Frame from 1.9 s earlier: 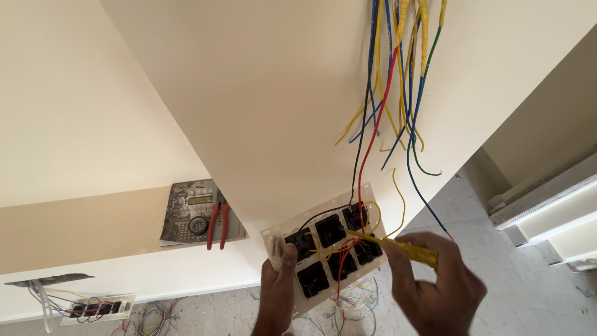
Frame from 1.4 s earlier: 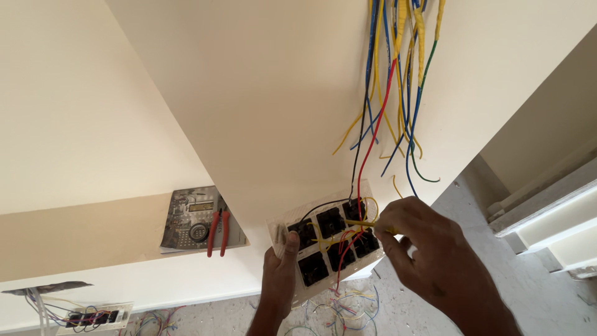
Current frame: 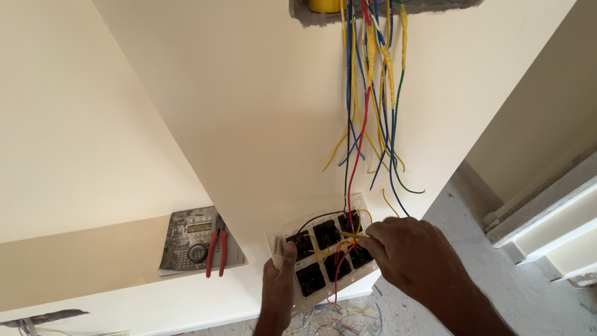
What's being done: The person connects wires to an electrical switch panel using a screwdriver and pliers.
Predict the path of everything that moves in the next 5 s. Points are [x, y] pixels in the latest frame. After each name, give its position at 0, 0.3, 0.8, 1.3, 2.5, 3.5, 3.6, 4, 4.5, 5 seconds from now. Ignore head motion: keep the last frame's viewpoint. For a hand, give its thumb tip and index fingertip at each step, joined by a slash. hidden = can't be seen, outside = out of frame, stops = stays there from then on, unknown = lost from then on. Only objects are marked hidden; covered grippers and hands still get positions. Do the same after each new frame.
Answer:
white switch panel with black modules: [326, 254] [325, 255] [327, 254] [326, 261] [324, 265] [328, 269] [329, 270] [324, 265] [325, 263] [318, 263]
yellow screwdriver: [362, 237] [403, 244] [337, 261] [338, 243] [370, 222] [376, 223] [378, 224] [381, 221] [368, 224] [371, 224]
red jumper wire: [337, 271] [337, 271] [337, 271] [324, 280] [300, 265] [372, 267] [373, 267] [365, 270] [355, 274] [375, 273]
left hand: [290, 243]/[299, 251] [288, 243]/[299, 253] [295, 246]/[304, 254] [294, 248]/[304, 246] [294, 250]/[303, 273] [280, 261]/[296, 268] [280, 262]/[294, 268] [278, 263]/[286, 263] [290, 267]/[292, 276] [286, 271]/[281, 275]
right hand: [367, 246]/[384, 253] [404, 258]/[394, 240] [343, 262]/[339, 249] [331, 268]/[335, 223] [338, 256]/[337, 228] [354, 239]/[355, 237] [354, 241]/[355, 238] [350, 239]/[352, 237] [350, 242]/[353, 239] [343, 244]/[341, 243]

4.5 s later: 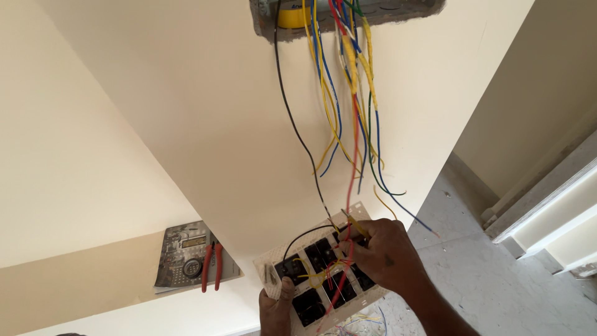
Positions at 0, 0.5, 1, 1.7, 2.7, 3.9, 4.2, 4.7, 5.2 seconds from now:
white switch panel with black modules: [322, 269] [315, 269] [317, 266] [323, 271] [317, 258] stops
yellow screwdriver: [358, 227] [361, 227] [358, 239] [358, 258] [381, 252] [370, 259] [364, 254] [347, 246] [339, 242]
red jumper wire: [343, 277] [363, 275] [360, 272] [374, 274] [356, 278] stops
left hand: [287, 274]/[290, 284] [283, 279]/[279, 283] [287, 278]/[286, 279] [288, 277]/[282, 280] [285, 267]/[283, 268] [289, 266]/[287, 263] [290, 266]/[289, 264] stops
right hand: [342, 246]/[345, 242] [334, 248]/[332, 247] [335, 244]/[335, 239] [337, 256]/[339, 248] [400, 260]/[369, 232] [372, 273]/[373, 259] [357, 267]/[365, 244] [352, 260]/[374, 256] [353, 263]/[357, 249]

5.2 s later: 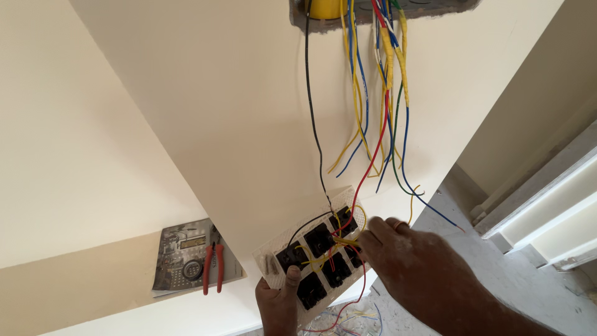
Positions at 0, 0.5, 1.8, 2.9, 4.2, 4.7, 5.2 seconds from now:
white switch panel with black modules: [323, 255] [318, 254] [309, 257] [310, 252] stops
left hand: [296, 265]/[295, 266] [296, 264]/[296, 259] [295, 260]/[294, 254] [297, 260]/[294, 249] [299, 256]/[299, 254] [301, 256]/[298, 262] [299, 258]/[296, 257]
right hand: [368, 264]/[372, 249] [360, 269]/[368, 254] [345, 266]/[370, 262] [373, 267]/[373, 261] [375, 267]/[389, 272] [371, 271]/[389, 268] [384, 269]/[378, 253]

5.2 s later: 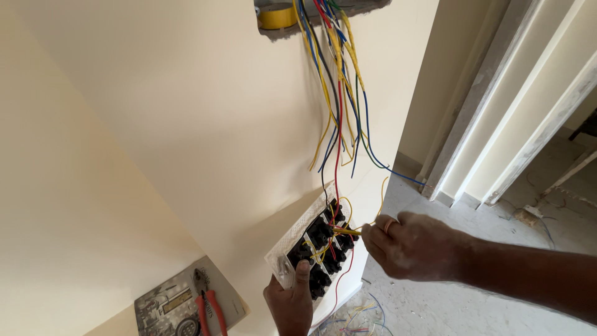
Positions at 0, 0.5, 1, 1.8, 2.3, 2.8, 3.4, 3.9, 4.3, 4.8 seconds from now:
white switch panel with black modules: [318, 246] [315, 246] [318, 244] [330, 225] [325, 222] stops
yellow screwdriver: [353, 231] [355, 232] [350, 231] [246, 313] [215, 288] [222, 306] stops
red-handled pliers: [208, 303] [208, 303] [208, 303] [208, 303] [208, 303] [202, 303] outside [341, 308] [394, 271] [365, 280]
red jumper wire: [347, 271] [347, 271] [347, 271] [347, 271] [347, 271] [347, 271] [347, 271] [347, 271] [362, 230] [351, 230]
left hand: [304, 262]/[299, 265] [298, 260]/[298, 265] [299, 259]/[300, 266] [310, 250]/[309, 254] [295, 319]/[293, 320] outside [310, 327]/[307, 323] [379, 251]/[350, 235] [371, 259]/[372, 261] [321, 240]/[316, 237]
right hand: [383, 236]/[374, 225] [367, 241]/[386, 252] [361, 239]/[380, 243] [255, 323]/[253, 322] [217, 324]/[220, 290] outside/[207, 300] outside/[211, 330] [355, 326]/[344, 316] [394, 301]/[375, 296] [378, 300]/[364, 299]

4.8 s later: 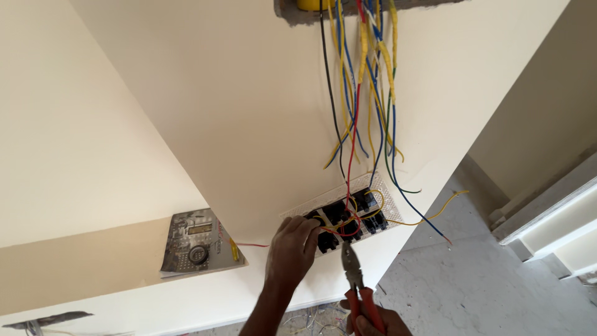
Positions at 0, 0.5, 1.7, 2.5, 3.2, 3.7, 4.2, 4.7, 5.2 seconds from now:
red-handled pliers: [357, 287] [337, 279] [345, 280] [344, 280] [342, 285] [345, 282] [344, 289] [346, 290] [350, 275]
red jumper wire: [341, 234] [345, 236] [350, 241] [351, 241] [350, 241] [352, 240] [360, 235] stops
short piece of red wire: hidden hidden hidden hidden hidden hidden hidden [264, 293] [270, 282]
left hand: [319, 231]/[316, 226] [321, 237]/[316, 235] [329, 259]/[326, 258] [326, 261]/[326, 260] [321, 266]/[324, 267] [322, 263]/[325, 266] [314, 261]/[322, 268] [329, 274]/[328, 280] [329, 259]/[333, 262]
right hand: [359, 313]/[351, 305] [339, 310]/[332, 287] [349, 301]/[351, 294] [340, 295]/[337, 289] [346, 301]/[338, 294] [346, 297]/[345, 292] [348, 305]/[340, 305] [349, 307]/[350, 294] [352, 291]/[354, 286]

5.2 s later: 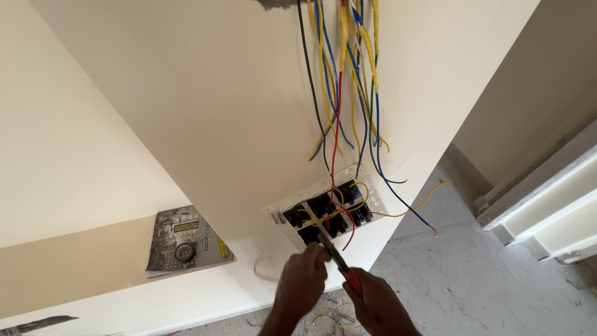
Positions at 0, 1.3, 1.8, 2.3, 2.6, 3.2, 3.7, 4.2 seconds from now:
red-handled pliers: [343, 268] [374, 274] [403, 280] [405, 278] [394, 283] [388, 282] [380, 282] [373, 276]
red jumper wire: [353, 229] [353, 229] [356, 221] [352, 224] [338, 225] [333, 221] [335, 223] [338, 220]
short piece of red wire: [263, 276] [325, 254] [370, 285] [361, 280] [355, 277] [344, 271] [322, 271] hidden
left hand: [322, 253]/[326, 256] [341, 253]/[336, 269] [353, 238]/[353, 238] [350, 244]/[355, 255] [327, 241]/[330, 257] [303, 218]/[314, 225] [320, 216]/[323, 223] [337, 227]/[335, 233]
right hand: [345, 284]/[347, 279] [370, 291]/[362, 296] [387, 304]/[385, 288] [384, 297]/[383, 287] [380, 298]/[378, 288] [375, 296]/[374, 287] [369, 293]/[367, 286] [374, 298]/[371, 283]

